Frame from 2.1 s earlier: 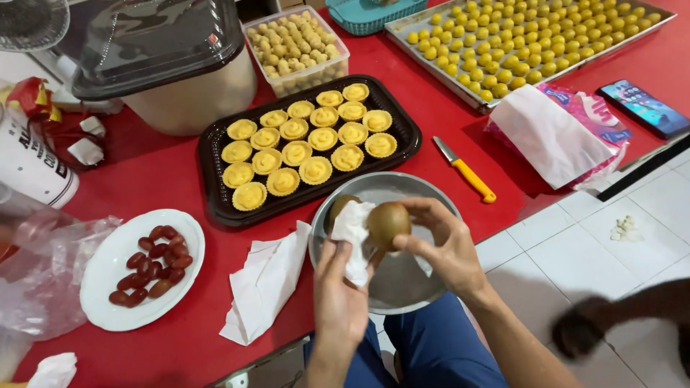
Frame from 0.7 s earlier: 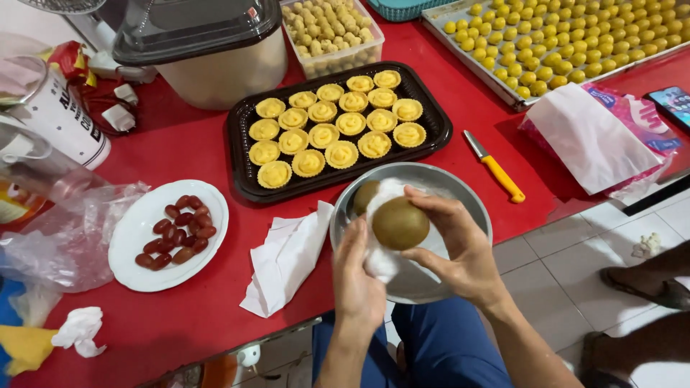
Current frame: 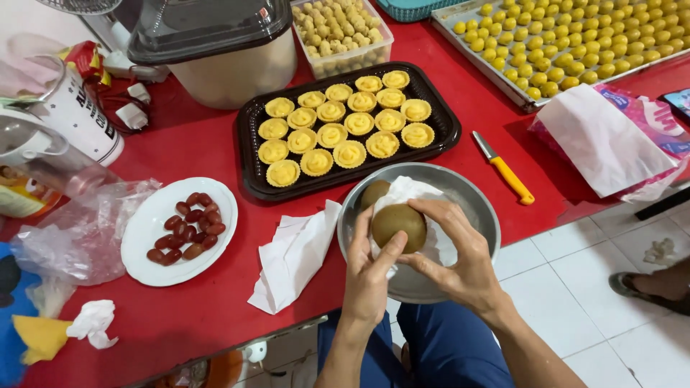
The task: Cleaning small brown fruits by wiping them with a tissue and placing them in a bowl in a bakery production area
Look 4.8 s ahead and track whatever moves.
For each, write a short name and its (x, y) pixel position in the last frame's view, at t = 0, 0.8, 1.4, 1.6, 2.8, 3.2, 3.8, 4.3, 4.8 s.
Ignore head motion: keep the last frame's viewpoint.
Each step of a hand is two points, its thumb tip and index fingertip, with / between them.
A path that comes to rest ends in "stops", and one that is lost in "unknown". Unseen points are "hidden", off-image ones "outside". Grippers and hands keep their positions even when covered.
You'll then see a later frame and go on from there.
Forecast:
brown kiwi fruit: (399, 227) (391, 230) (254, 222) (234, 219) (254, 217) stops
brown kiwi fruit: (374, 195) (374, 195) (374, 195) (374, 195) (381, 197) (390, 199) (405, 209) (414, 220) (393, 225)
crumpled white tissue: (408, 205) (385, 233) (212, 308) (210, 323) (288, 258) (358, 211) (408, 181) (434, 195) (419, 223)
left hand: (399, 233)/(389, 200) (395, 234)/(387, 212) (171, 313)/(186, 325) (170, 317)/(181, 328) (262, 275)/(261, 240) (358, 216)/(343, 192) (396, 213)/(377, 187) (436, 245)/(392, 191) (414, 249)/(379, 200)
right hand: (402, 256)/(415, 200) (389, 261)/(398, 206) (244, 250)/(258, 202) (227, 245)/(238, 200) (396, 210)/(374, 181) (386, 221)/(389, 176) (436, 182)/(399, 194) (433, 198)/(426, 210) (425, 230)/(413, 210)

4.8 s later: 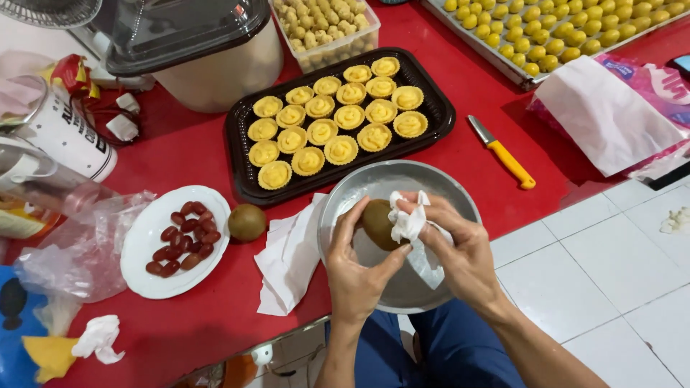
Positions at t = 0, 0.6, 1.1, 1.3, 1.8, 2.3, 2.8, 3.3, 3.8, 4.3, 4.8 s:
brown kiwi fruit: (381, 223) (392, 219) (378, 220) (368, 221) (376, 225) (363, 240) (334, 237) (337, 233) (350, 221) (334, 224) (326, 222)
crumpled white tissue: (410, 218) (419, 200) (417, 209) (394, 223) (407, 216) (375, 211) (368, 238) (366, 237) (383, 203) stops
left hand: (406, 245)/(367, 197) (408, 244)/(367, 193) (404, 242)/(364, 200) (389, 244)/(364, 208) (391, 255)/(360, 200) (386, 265)/(346, 213) (370, 258)/(338, 212) (363, 257)/(343, 212) (374, 238)/(335, 198) (355, 236)/(311, 208) (353, 233)/(306, 207)
right hand: (416, 225)/(403, 205) (420, 207)/(404, 193) (417, 217)/(406, 200) (402, 241)/(393, 219) (411, 219)/(394, 199) (382, 224)/(366, 208) (385, 237)/(370, 221) (379, 244)/(367, 229) (391, 200)/(377, 187) (367, 228)/(350, 213) (399, 227)/(384, 226)

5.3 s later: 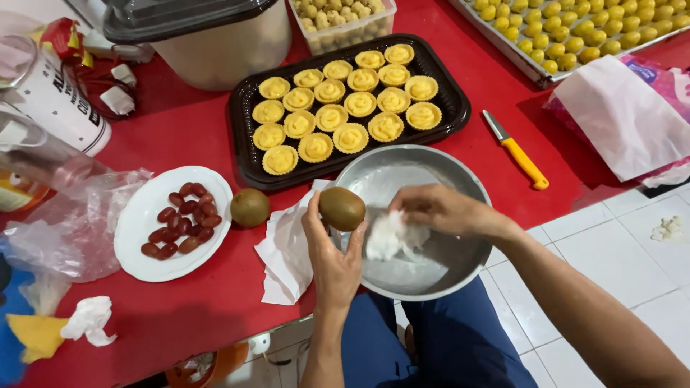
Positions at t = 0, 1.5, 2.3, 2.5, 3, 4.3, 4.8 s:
brown kiwi fruit: (342, 208) (350, 209) (356, 208) (385, 211) (407, 230) (392, 233) (413, 234)
crumpled white tissue: (395, 235) hidden (433, 255) (433, 255) hidden hidden hidden
white tissue sheet: (618, 116) (618, 116) (634, 84) (583, 101) (402, 208) (387, 201) (381, 204)
left hand: (365, 222)/(317, 190) (373, 223)/(329, 189) (383, 229)/(335, 186) (412, 236)/(365, 187) (433, 256)/(393, 197) (419, 243)/(396, 211) (430, 257)/(399, 216)
right hand: (407, 224)/(387, 219) (440, 235)/(436, 237) (684, 70)/(671, 61) (629, 92)/(617, 81) (421, 202)/(398, 186) (404, 218)/(394, 194) (412, 191)/(397, 213)

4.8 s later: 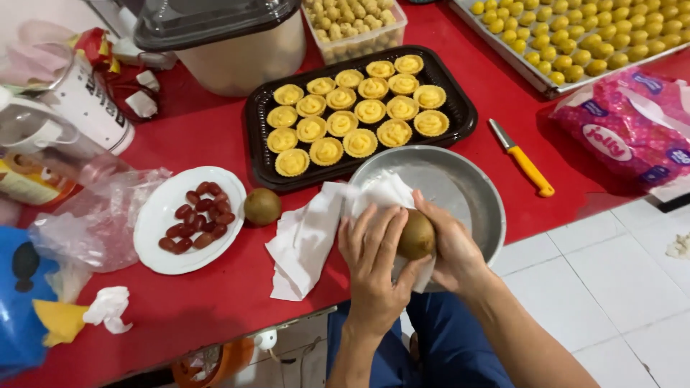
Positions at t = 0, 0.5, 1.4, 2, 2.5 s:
brown kiwi fruit: (414, 234) (277, 237) (245, 247) stops
white tissue sheet: (383, 202) (392, 213) (385, 235) (393, 206) (395, 235)
left hand: (429, 254)/(400, 214) (288, 249)/(255, 224) (257, 250)/(223, 236) (356, 234)/(340, 215) (354, 232)/(347, 211)
right hand: (415, 192)/(400, 213) (415, 258)/(389, 220) (414, 262)/(399, 244) (424, 214)/(416, 209) (393, 279)/(404, 285)

